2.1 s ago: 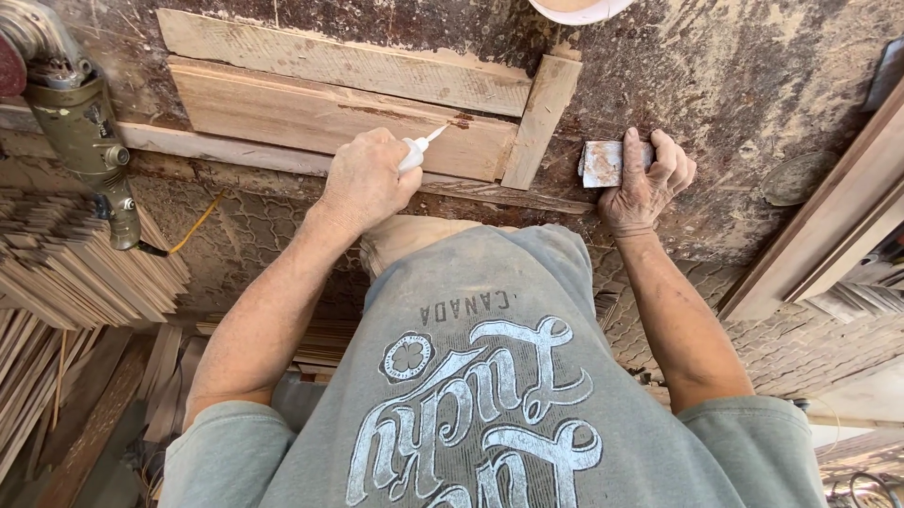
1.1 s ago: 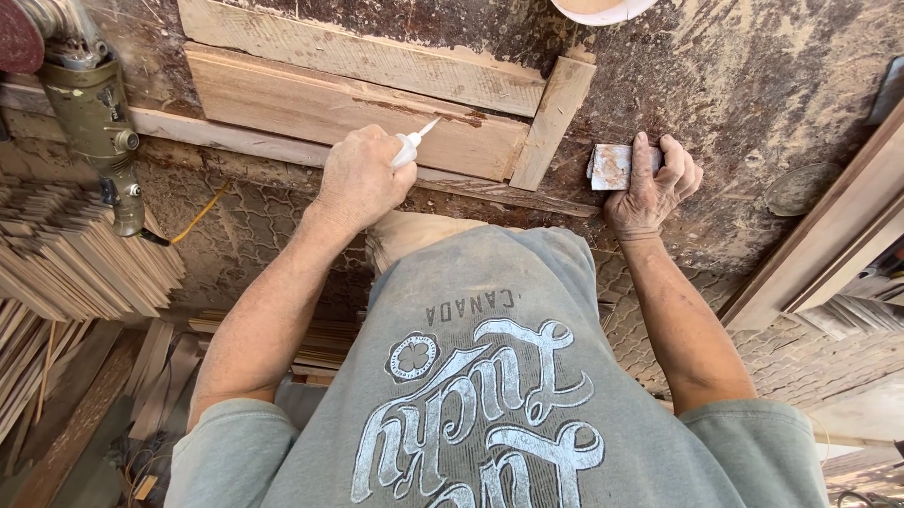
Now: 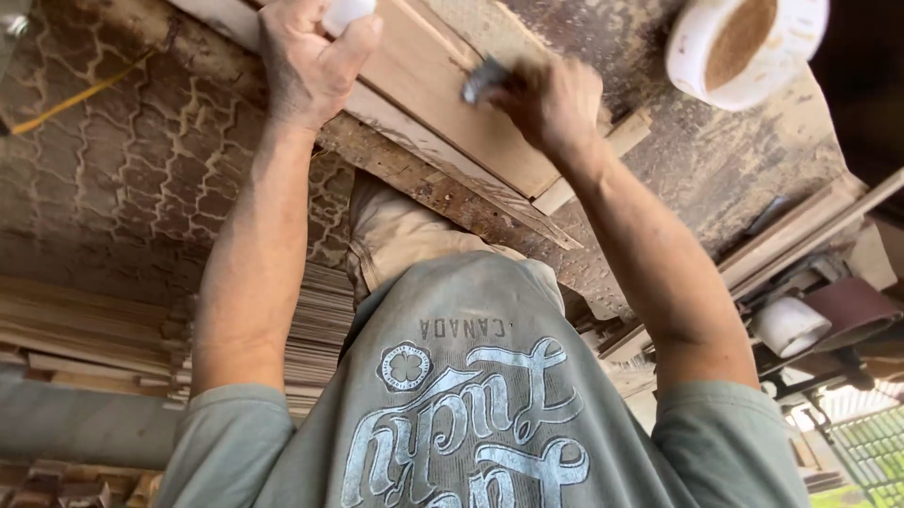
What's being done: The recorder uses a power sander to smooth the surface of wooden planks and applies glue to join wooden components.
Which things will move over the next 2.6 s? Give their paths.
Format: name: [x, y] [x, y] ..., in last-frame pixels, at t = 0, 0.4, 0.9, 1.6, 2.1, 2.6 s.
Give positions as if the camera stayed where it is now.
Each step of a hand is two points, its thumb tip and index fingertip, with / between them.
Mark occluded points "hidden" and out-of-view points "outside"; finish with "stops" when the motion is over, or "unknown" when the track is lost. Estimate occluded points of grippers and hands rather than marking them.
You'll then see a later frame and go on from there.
small white glue bottle: [346, 11] outside [384, 50] [457, 132] [432, 118] [492, 160]
gray sandpaper piece: [486, 80] [513, 91] [550, 139] [598, 198] stops
left hand: [372, 13]/[348, 38] [366, 17]/[346, 32] [403, 52]/[393, 62] [464, 144]/[446, 150] [438, 127]/[425, 138] [499, 172]/[479, 174]
right hand: [484, 84]/[492, 78] [508, 103]/[514, 101] [541, 147]/[559, 152] [575, 204]/[590, 215] stops

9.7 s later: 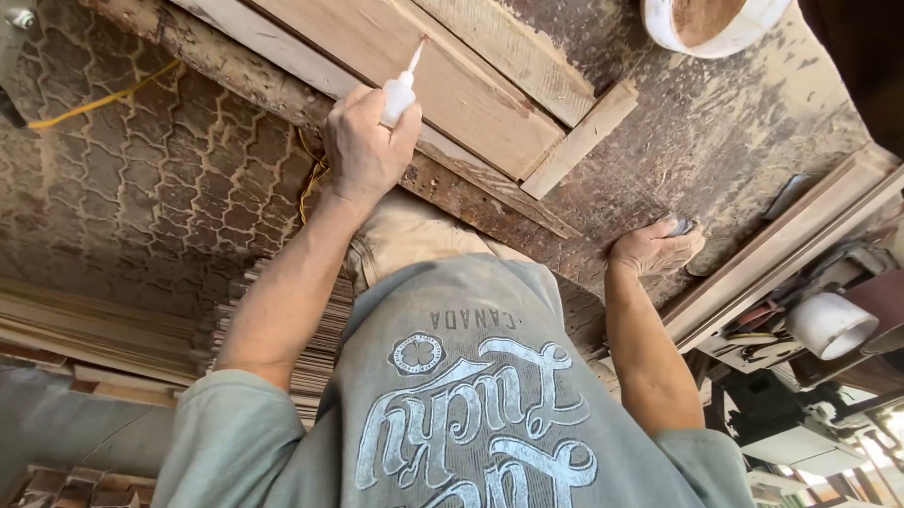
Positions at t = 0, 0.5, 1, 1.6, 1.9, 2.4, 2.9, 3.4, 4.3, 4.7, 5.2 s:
small white glue bottle: [397, 99] [449, 131] [445, 134] [549, 214] [558, 217] [643, 242] stops
olive-green power sander: hidden hidden hidden outside outside outside outside hidden [265, 170] [159, 35] [418, 148]
left hand: [404, 100]/[395, 124] [458, 136]/[445, 154] [461, 143]/[441, 155] [543, 233]/[539, 217] [516, 235]/[522, 214] [275, 14]/outside outside outside [313, 233]/[289, 179] [231, 125]/[234, 107] [355, 185]/[346, 163]
right hand: [672, 217]/[702, 225] [672, 216]/[705, 224] [670, 217]/[705, 224] [599, 231]/[613, 217] [536, 227]/[566, 201] [622, 234]/[672, 251] [421, 208]/[441, 194] [40, 238]/[44, 164] [268, 185]/[276, 143] [164, 75]/[204, 47] [358, 153]/[378, 141]

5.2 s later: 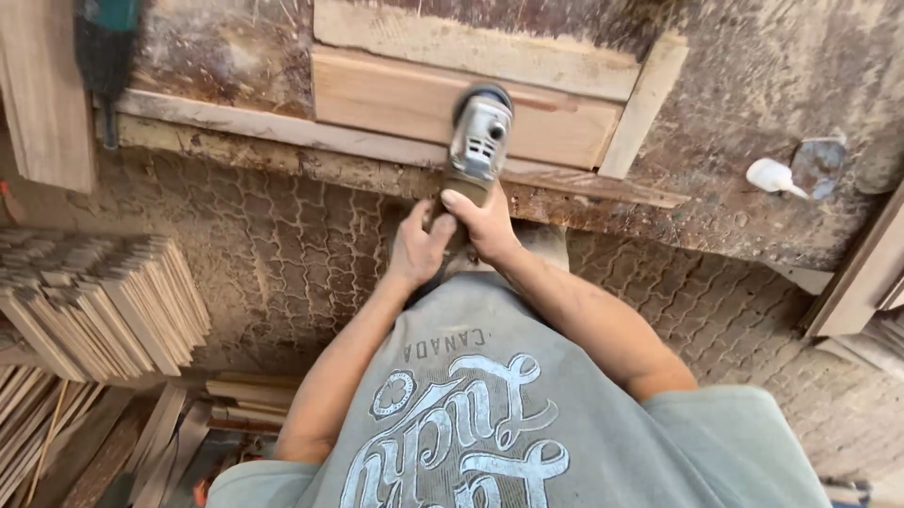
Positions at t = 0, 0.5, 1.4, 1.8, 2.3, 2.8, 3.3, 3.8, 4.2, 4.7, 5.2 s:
olive-green power sander: [470, 169] [489, 175] [312, 161] [572, 191] [392, 164] [503, 191] [403, 183] [422, 186] [521, 209] [351, 297] [298, 293]
short wooden plank with a crack: [455, 109] [455, 109] [455, 109] [455, 109] [455, 109] [455, 109] [455, 109] [455, 109] [455, 109] [455, 109] [459, 88]
left hand: [450, 221]/[441, 207] [445, 221]/[437, 209] [329, 209]/[338, 192] [516, 232]/[497, 221] [395, 216]/[387, 203] [472, 240]/[460, 227] [417, 227]/[404, 218] [420, 237]/[412, 223] [495, 248]/[474, 237] [410, 298]/[349, 279] [382, 296]/[350, 287]
right hand: [440, 194]/[454, 179] [435, 203]/[452, 174] [303, 190]/[312, 170] [511, 205]/[514, 185] [369, 193]/[380, 158] [465, 218]/[471, 194] [396, 210]/[398, 196] [401, 218]/[408, 199] [483, 230]/[482, 214] [410, 297]/[414, 264] [483, 101]/[501, 60]

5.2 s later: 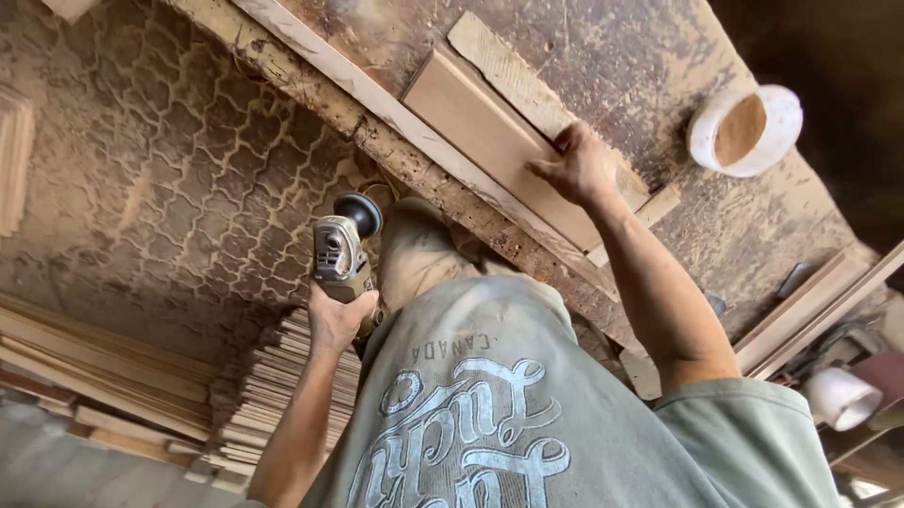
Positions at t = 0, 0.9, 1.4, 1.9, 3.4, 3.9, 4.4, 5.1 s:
olive-green power sander: [343, 264] [531, 277] [552, 281] [549, 274] [292, 278] [247, 233] [279, 214] [361, 285]
short wooden plank with a crack: [508, 148] [516, 179] [514, 186] [504, 180] outside outside hidden hidden
left hand: [382, 293]/[339, 270] [556, 320]/[502, 278] [572, 328]/[527, 285] [565, 320]/[518, 277] [321, 303]/[304, 301] [263, 246]/[256, 244] [299, 229]/[258, 239] [375, 305]/[342, 310]
right hand: [529, 170]/[555, 148] [587, 260]/[583, 249] [589, 260]/[585, 252] [589, 256]/[586, 250] [391, 0]/outside outside [632, 378]/[648, 372] [712, 405]/[751, 404]

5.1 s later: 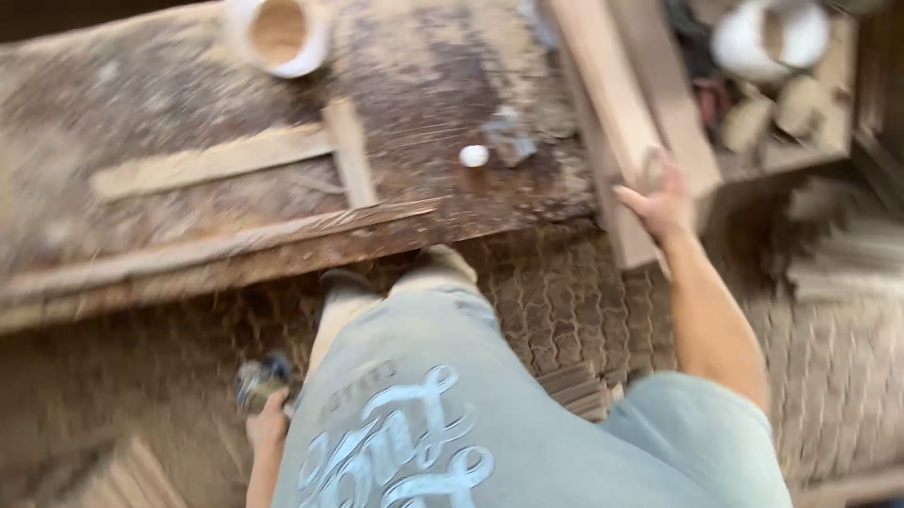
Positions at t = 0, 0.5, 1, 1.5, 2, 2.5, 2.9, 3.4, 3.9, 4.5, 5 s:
olive-green power sander: [263, 385] [261, 393] [239, 425] [192, 393] [171, 390] [140, 387] [114, 384] [75, 371] [2, 278] [235, 239] outside
long pinkish wooden plank: [610, 92] [343, 212] [193, 232] [193, 232] [193, 232] [203, 209] [186, 223] [186, 212] [193, 214] [176, 218] [176, 218]
thin wood sliver: [319, 185] [318, 182] [317, 180] [329, 184] [315, 72] outside outside outside outside outside hidden
left hand: [281, 392]/[274, 416] [287, 392]/[273, 405] [260, 423]/[248, 447] [214, 394]/[199, 412] [188, 400]/[182, 407] [165, 399]/[152, 403] [143, 391]/[126, 394] [111, 388]/[76, 388] [42, 294]/outside [203, 275]/[229, 262] outside/[28, 321]
right hand: [619, 193]/[655, 151] [389, 257]/[365, 209] [320, 191]/[332, 178] [327, 189]/[324, 177] [239, 135]/[225, 138] [250, 214]/[211, 190] [237, 236]/[198, 212] [253, 227]/[204, 197] [277, 227]/[266, 203] [236, 233]/[241, 231] outside

